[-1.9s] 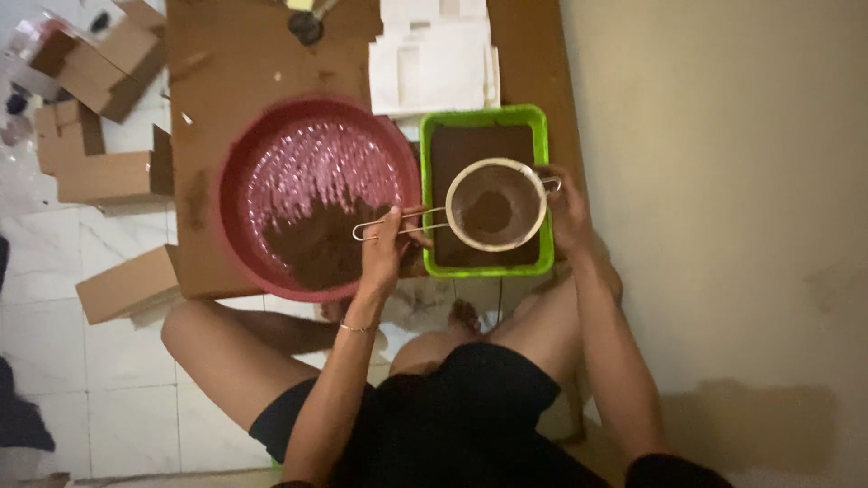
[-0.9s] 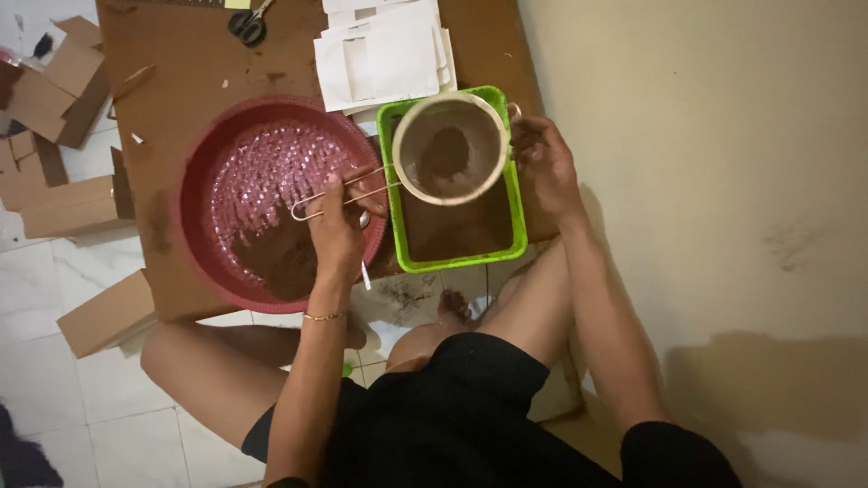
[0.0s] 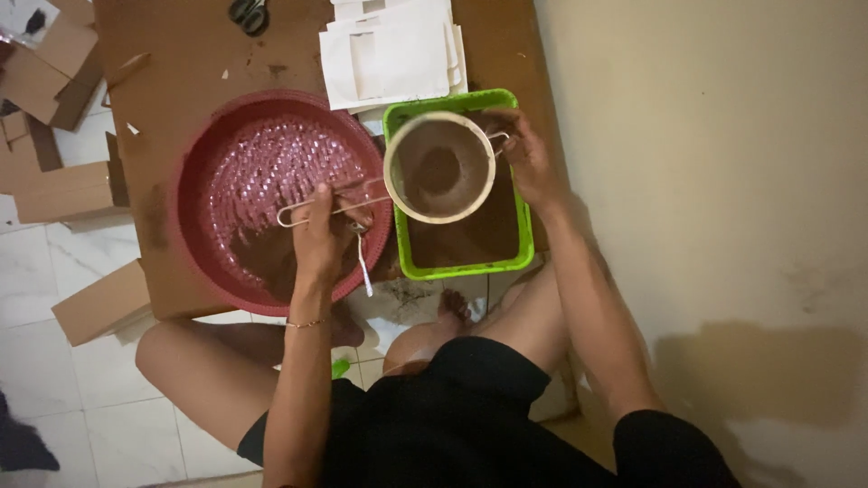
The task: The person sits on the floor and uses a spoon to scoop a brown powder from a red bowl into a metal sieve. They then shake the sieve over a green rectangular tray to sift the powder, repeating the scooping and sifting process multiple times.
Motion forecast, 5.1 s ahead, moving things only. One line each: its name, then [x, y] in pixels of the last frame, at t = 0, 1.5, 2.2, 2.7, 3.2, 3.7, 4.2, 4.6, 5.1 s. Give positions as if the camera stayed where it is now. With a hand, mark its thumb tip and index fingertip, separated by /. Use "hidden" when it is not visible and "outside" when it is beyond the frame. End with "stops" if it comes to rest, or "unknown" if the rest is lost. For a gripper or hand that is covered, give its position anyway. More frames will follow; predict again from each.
metal sieve with wire handle: [438, 168] [426, 152] [421, 154] [428, 169] [422, 157] [423, 137] [420, 144] [416, 147] [424, 158]
left hand: [313, 181]/[353, 207] [302, 171]/[348, 180] [301, 171]/[351, 209] [307, 169]/[353, 207] [301, 171]/[345, 178] [304, 157]/[353, 177] [303, 158]/[350, 188] [309, 164]/[346, 161] [320, 166]/[352, 167]
right hand: [509, 140]/[489, 114] [506, 146]/[488, 119] [500, 146]/[481, 117] [491, 152]/[476, 121] [492, 146]/[477, 119] [497, 146]/[483, 115] [491, 143]/[479, 118] [489, 134]/[476, 112] [504, 129]/[479, 115]

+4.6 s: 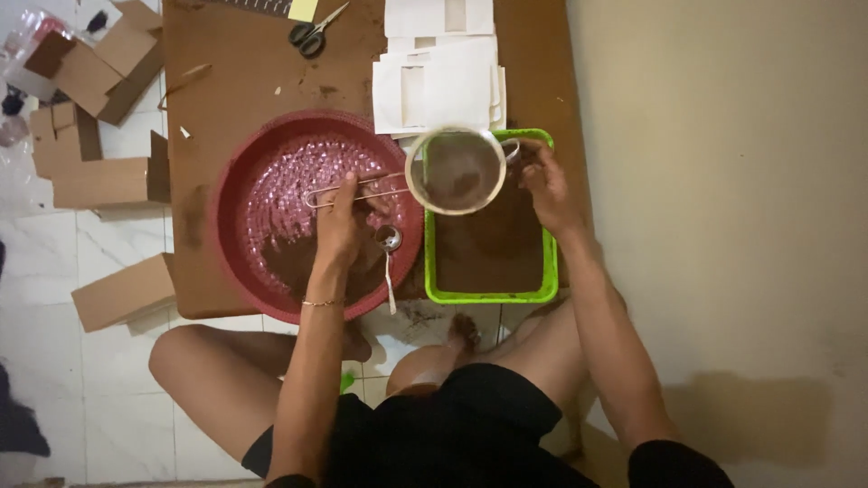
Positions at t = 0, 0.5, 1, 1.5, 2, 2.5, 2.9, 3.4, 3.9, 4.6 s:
metal sieve with wire handle: [454, 169] [461, 180] [475, 179] [468, 177] [477, 178] [485, 194] [489, 189] [489, 185] [485, 185] [496, 195]
left hand: [353, 174]/[386, 175] [364, 177]/[393, 182] [365, 176]/[390, 208] [356, 168]/[388, 213] [364, 167]/[398, 192] [360, 165]/[398, 205] [365, 168]/[408, 207] [374, 174]/[411, 175] [377, 176]/[409, 187] [379, 182]/[412, 188]
right hand: [525, 164]/[514, 142] [541, 162]/[516, 145] [542, 163]/[517, 148] [536, 168]/[513, 142] [553, 162]/[523, 142] [557, 184]/[523, 149] [564, 188]/[529, 146] [572, 184]/[533, 151] [563, 182]/[530, 152] [571, 193]/[542, 161]

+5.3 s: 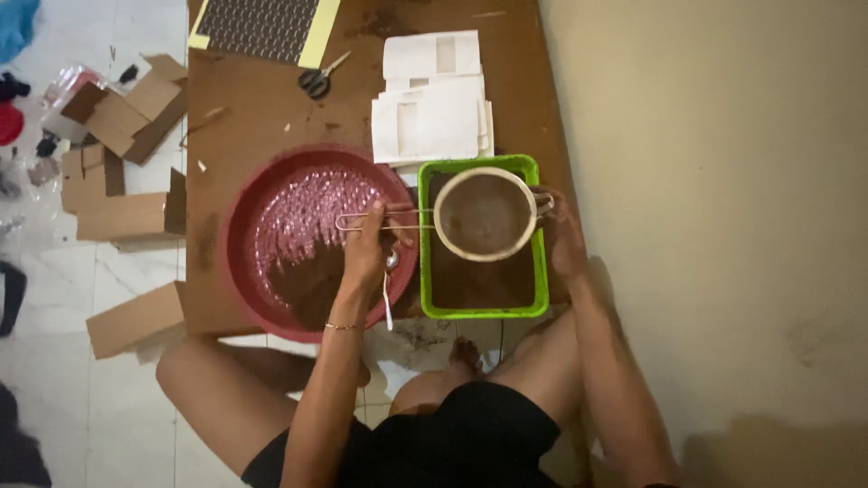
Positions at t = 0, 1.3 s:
metal sieve with wire handle: [483, 214] [252, 239]
metal spoon: [388, 287] [309, 267]
left hand: [376, 201]/[407, 202] [171, 280]/[206, 266]
right hand: [555, 207]/[537, 189] [411, 280]/[416, 294]

